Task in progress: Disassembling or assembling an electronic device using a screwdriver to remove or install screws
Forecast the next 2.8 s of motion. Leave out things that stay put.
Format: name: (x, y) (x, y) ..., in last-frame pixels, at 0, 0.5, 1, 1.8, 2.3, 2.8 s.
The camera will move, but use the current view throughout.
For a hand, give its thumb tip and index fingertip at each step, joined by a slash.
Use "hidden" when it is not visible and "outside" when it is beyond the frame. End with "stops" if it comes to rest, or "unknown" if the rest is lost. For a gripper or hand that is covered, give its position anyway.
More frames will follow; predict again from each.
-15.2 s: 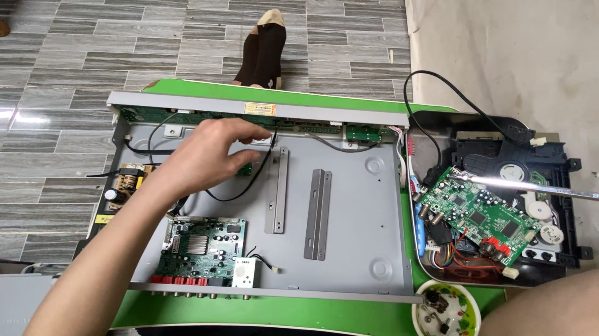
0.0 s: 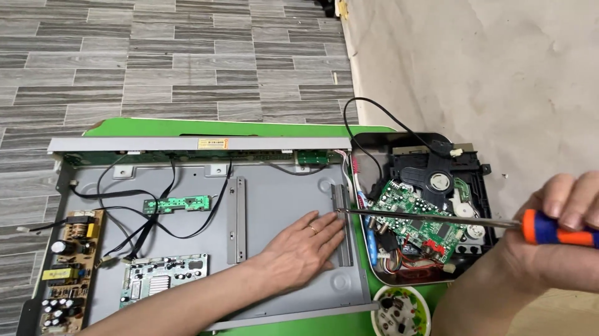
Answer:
orange and blue screwdriver: hidden (451, 200) (412, 174) (407, 166) (407, 166) (402, 169)

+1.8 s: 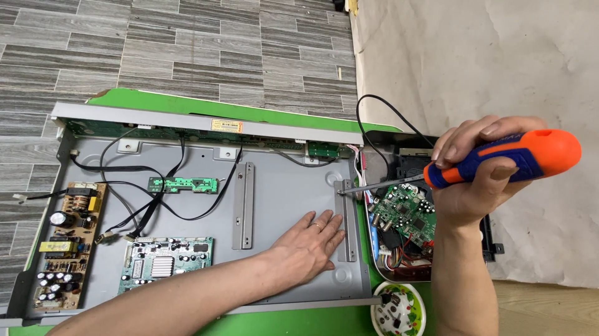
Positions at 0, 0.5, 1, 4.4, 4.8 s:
orange and blue screwdriver: (451, 174) (452, 174) (448, 175) (448, 133) (436, 124)
right hand: (503, 163)/(495, 134) (502, 164)/(493, 135) (490, 168)/(486, 137) (477, 123)/(496, 42) (456, 106)/(480, 45)

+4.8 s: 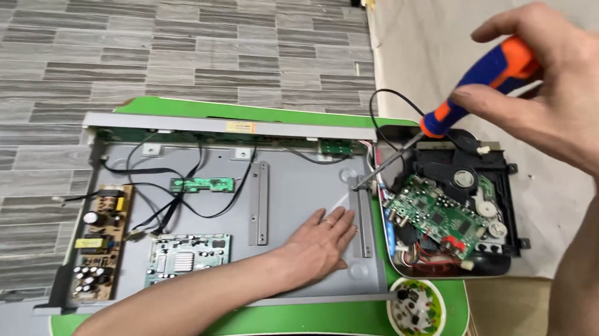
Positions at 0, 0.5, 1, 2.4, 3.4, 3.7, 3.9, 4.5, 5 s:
orange and blue screwdriver: (444, 116) (439, 109) (426, 107) (481, 127) outside outside outside outside outside
gray metal bracket: (362, 217) (360, 212) (359, 210) (358, 211) (360, 201) stops
left hand: (346, 266)/(353, 225) (337, 274)/(351, 235) (337, 271)/(351, 234) (338, 272)/(347, 229) (390, 264)/(389, 262) (422, 275)/(430, 274) (419, 266)/(428, 268) (419, 275)/(413, 276) (419, 285)/(418, 279)
right hand: (464, 96)/(485, 32) (470, 95)/(484, 22) (439, 82)/(477, 54) (463, 110)/(471, 111) outside outside outside outside outside

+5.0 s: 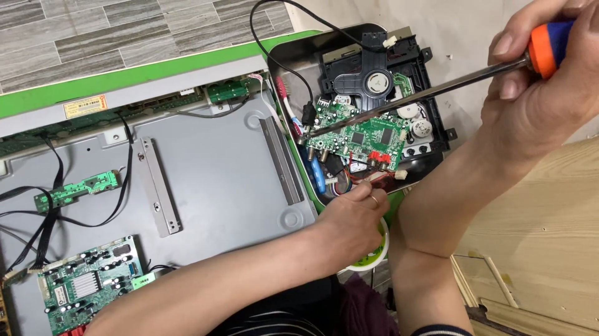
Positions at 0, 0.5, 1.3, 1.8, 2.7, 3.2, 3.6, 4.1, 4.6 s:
orange and blue screwdriver: (528, 60) (521, 58) (529, 64) (539, 93) (538, 120) (504, 128) (507, 96) (370, 73) (331, 70)
small silver screw: hidden hidden (276, 167) (269, 161) (271, 160) (249, 152) (266, 135) (226, 153) (219, 155)
left hand: (360, 230)/(359, 223) (362, 234)/(361, 229) (270, 177)/(279, 162) (257, 167)/(272, 153) (259, 164)/(274, 152) (249, 151)/(264, 132) (266, 185)/(271, 168) (269, 206)/(270, 195) (269, 211)/(272, 194)
right hand: outside/(546, 15) outside outside/(584, 6) outside/(553, 72) outside/(545, 103) (579, 110)/(561, 90) (584, 67)/(528, 70) (390, 24)/(400, 22) (307, 53)/(324, 45)

